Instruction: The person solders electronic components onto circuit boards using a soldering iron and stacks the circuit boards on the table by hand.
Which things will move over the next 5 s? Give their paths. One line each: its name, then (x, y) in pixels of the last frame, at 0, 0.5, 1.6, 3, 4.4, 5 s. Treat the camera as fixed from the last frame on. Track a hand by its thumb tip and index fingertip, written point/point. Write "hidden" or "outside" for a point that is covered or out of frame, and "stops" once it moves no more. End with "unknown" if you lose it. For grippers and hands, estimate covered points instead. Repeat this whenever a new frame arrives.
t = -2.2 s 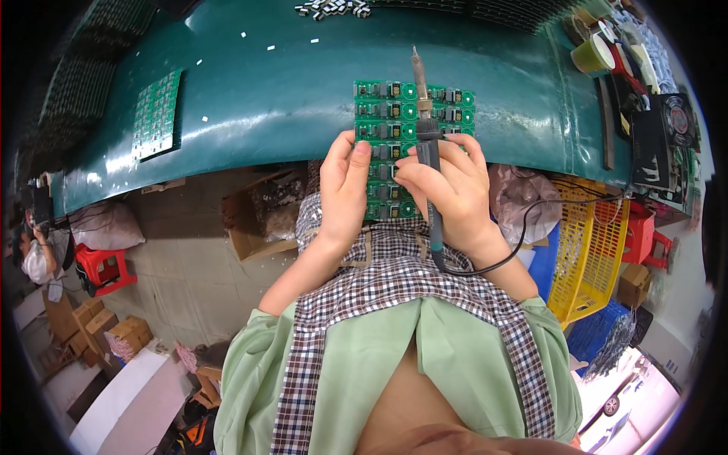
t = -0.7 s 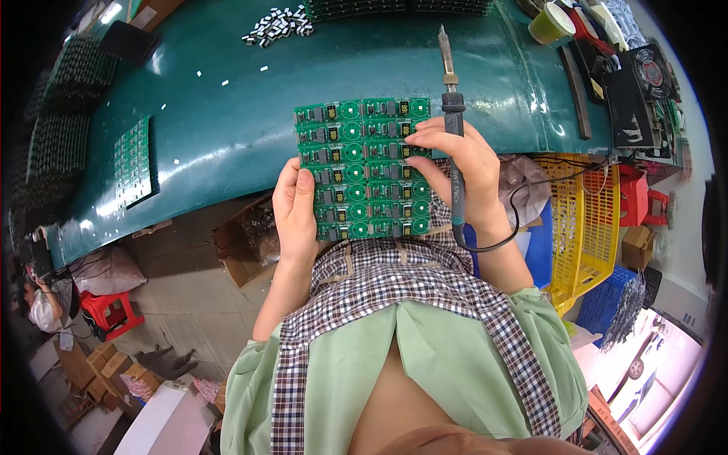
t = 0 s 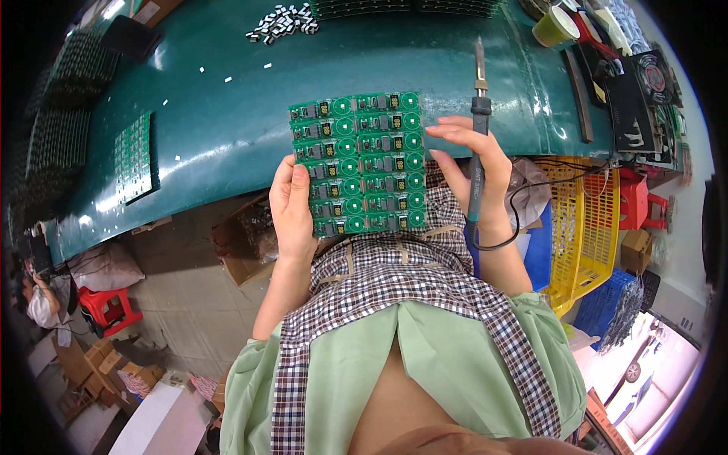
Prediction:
green circuit board panel: (359, 165) (356, 153) (362, 156) (388, 118) (404, 117) (404, 117)
soldering iron: (479, 131) (478, 148) (456, 147) (475, 110) (480, 123) (477, 121)
left hand: (297, 163)/(314, 154) (295, 149)/(315, 144) (301, 150)/(320, 143) (333, 135)/(340, 117) (393, 81)/(393, 76) (396, 84)/(396, 80)
right hand: (432, 152)/(440, 134) (429, 169)/(440, 155) (414, 177)/(424, 160) (439, 103)/(456, 88) (470, 115)/(471, 104) (460, 114)/(464, 102)

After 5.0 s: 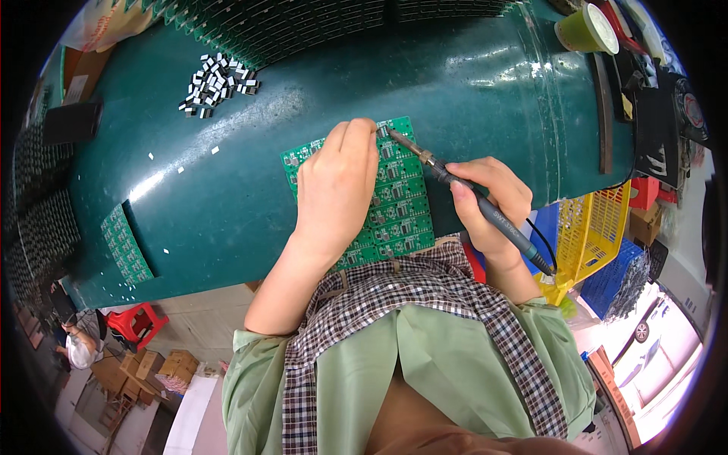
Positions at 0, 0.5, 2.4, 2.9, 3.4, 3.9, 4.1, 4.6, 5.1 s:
soldering iron: (469, 193) (466, 196) (470, 212) (466, 217) (473, 228) (468, 232) (468, 237) (473, 245) (469, 248)
left hand: (369, 138)/(369, 132) (374, 142)/(371, 137) (363, 159)/(363, 154) (375, 163)/(374, 158) (370, 177)/(374, 170) (379, 181)/(380, 173) (379, 185)/(381, 177) (376, 196)/(376, 188) (383, 196)/(383, 192)
right hand: (449, 182)/(455, 167) (447, 187)/(452, 172) (460, 207)/(460, 190) (458, 216)/(460, 198) (466, 225)/(466, 207) (461, 231)/(462, 213) (461, 233)/(462, 218) (468, 241)/(468, 224) (462, 244)/(462, 230)

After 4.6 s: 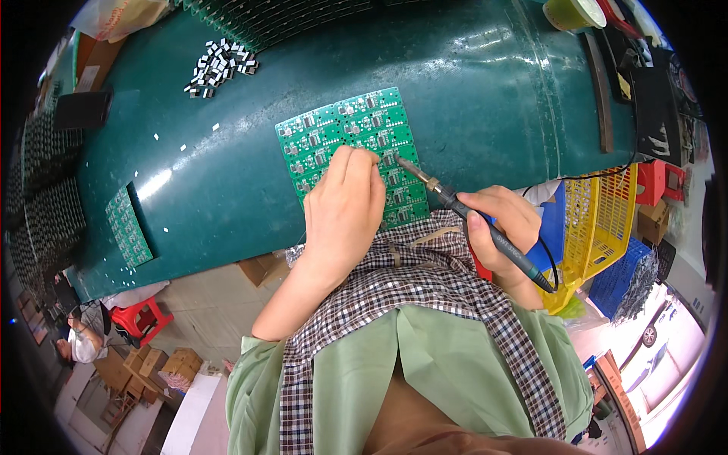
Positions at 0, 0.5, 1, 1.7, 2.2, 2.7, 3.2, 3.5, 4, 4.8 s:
soldering iron: (472, 217) (468, 221) (474, 235) (467, 241) (473, 250) (470, 251) (468, 251) (474, 255) (468, 256) (474, 249)
left hand: (372, 171)/(371, 162) (379, 172)/(379, 167) (375, 181)/(374, 175) (384, 186)/(386, 179) (377, 199)/(378, 189) (376, 198)/(376, 197) (387, 201)/(387, 197) (376, 202)/(378, 197) (378, 207)/(382, 193) (379, 207)/(378, 201)
right hand: (466, 213)/(465, 196) (460, 217)/(459, 201) (468, 229)/(467, 213) (460, 235)/(459, 221) (466, 243)/(465, 228) unknown

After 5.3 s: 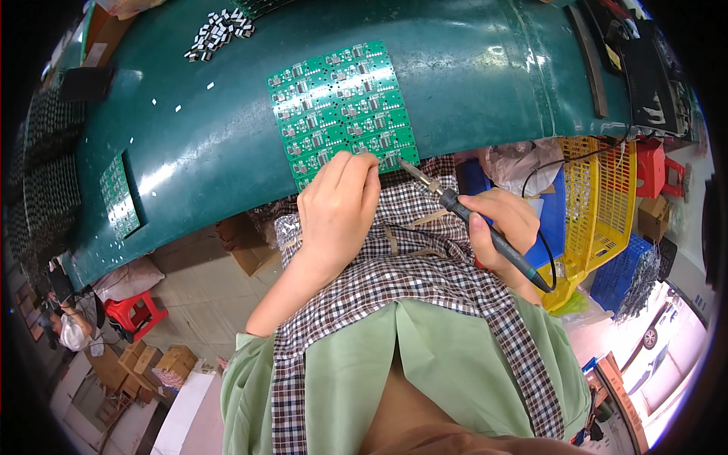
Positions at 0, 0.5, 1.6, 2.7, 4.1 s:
soldering iron: (473, 220) (469, 217) (435, 132) (402, 130) (407, 149)
left hand: (372, 172)/(371, 165) (374, 170)/(373, 163) (242, 80)/(240, 73) (302, 97)/(300, 93) (297, 113)/(297, 104)
right hand: (469, 215)/(467, 198) (463, 212)/(461, 196) (430, 138)/(433, 110) (392, 125)/(390, 106) (399, 148)/(396, 125)

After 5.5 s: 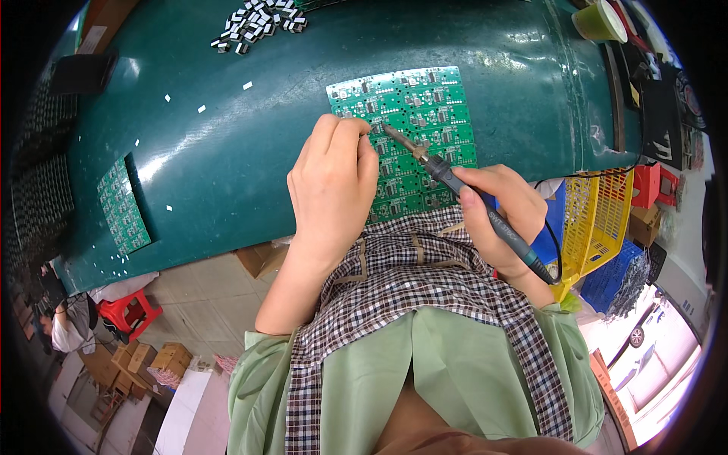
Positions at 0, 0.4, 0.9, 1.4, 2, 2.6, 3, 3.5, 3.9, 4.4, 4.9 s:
soldering iron: (470, 197) (466, 198) (475, 208) (468, 213) (474, 220) (478, 203) (473, 215) (467, 226) (464, 228) (466, 227) (503, 107)
thin solder wire: hidden hidden (360, 149) hidden hidden (372, 171) (375, 173) (380, 169) (385, 166) (390, 162) hidden
left hand: (359, 140)/(360, 131) (366, 140)/(366, 132) (365, 149)/(360, 144) (363, 157)/(365, 149) (365, 162)/(364, 155) (360, 182)/(359, 174) (360, 182)/(362, 173) (369, 176)/(370, 168) (370, 174)/(370, 167) (373, 169)/(374, 164) (379, 166)/(373, 162)
right hand: (461, 191)/(463, 171) (458, 196)/(458, 175) (470, 206)/(472, 188) (461, 211)/(464, 191) (472, 222)/(475, 202) (484, 215)/(484, 192) (486, 225)/(483, 205) (473, 228)/(471, 212) (466, 230)/(463, 214) (469, 228)/(467, 212) (518, 117)/(510, 100)

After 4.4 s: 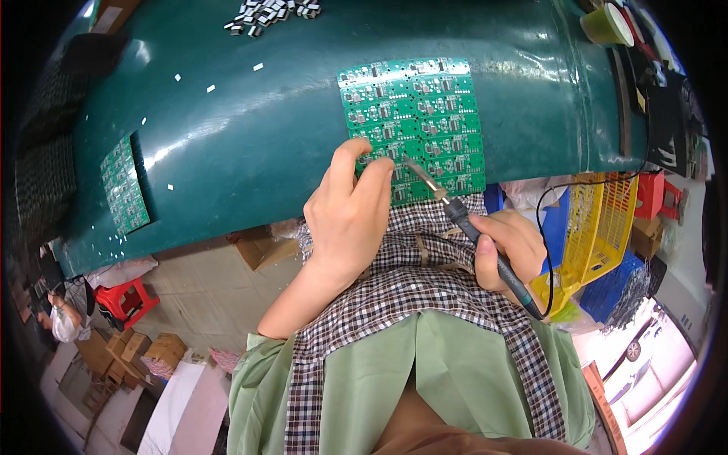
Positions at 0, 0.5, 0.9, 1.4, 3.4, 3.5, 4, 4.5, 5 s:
soldering iron: (473, 233) (513, 116) (486, 94) (491, 118) (483, 234) (482, 236) (475, 246) (478, 243) (483, 255)
thin solder wire: (399, 165) hidden hidden hidden hidden hidden hidden (393, 192) (400, 201)
left hand: (383, 171)/(383, 166) (388, 168)/(383, 163) (397, 160)/(387, 155) (390, 173)/(384, 169) (386, 190)/(383, 187) (386, 190)/(384, 187) (392, 191)/(389, 188) (385, 193)/(382, 189) (389, 209)/(388, 202)
right hand: (477, 235)/(475, 218) (528, 126)/(521, 109) (500, 95)/(491, 75) (507, 122)/(493, 100) (484, 232)/(484, 217) (482, 234)/(483, 219) (471, 246)/(475, 230) (476, 243)/(480, 227) (486, 256)/(487, 241)

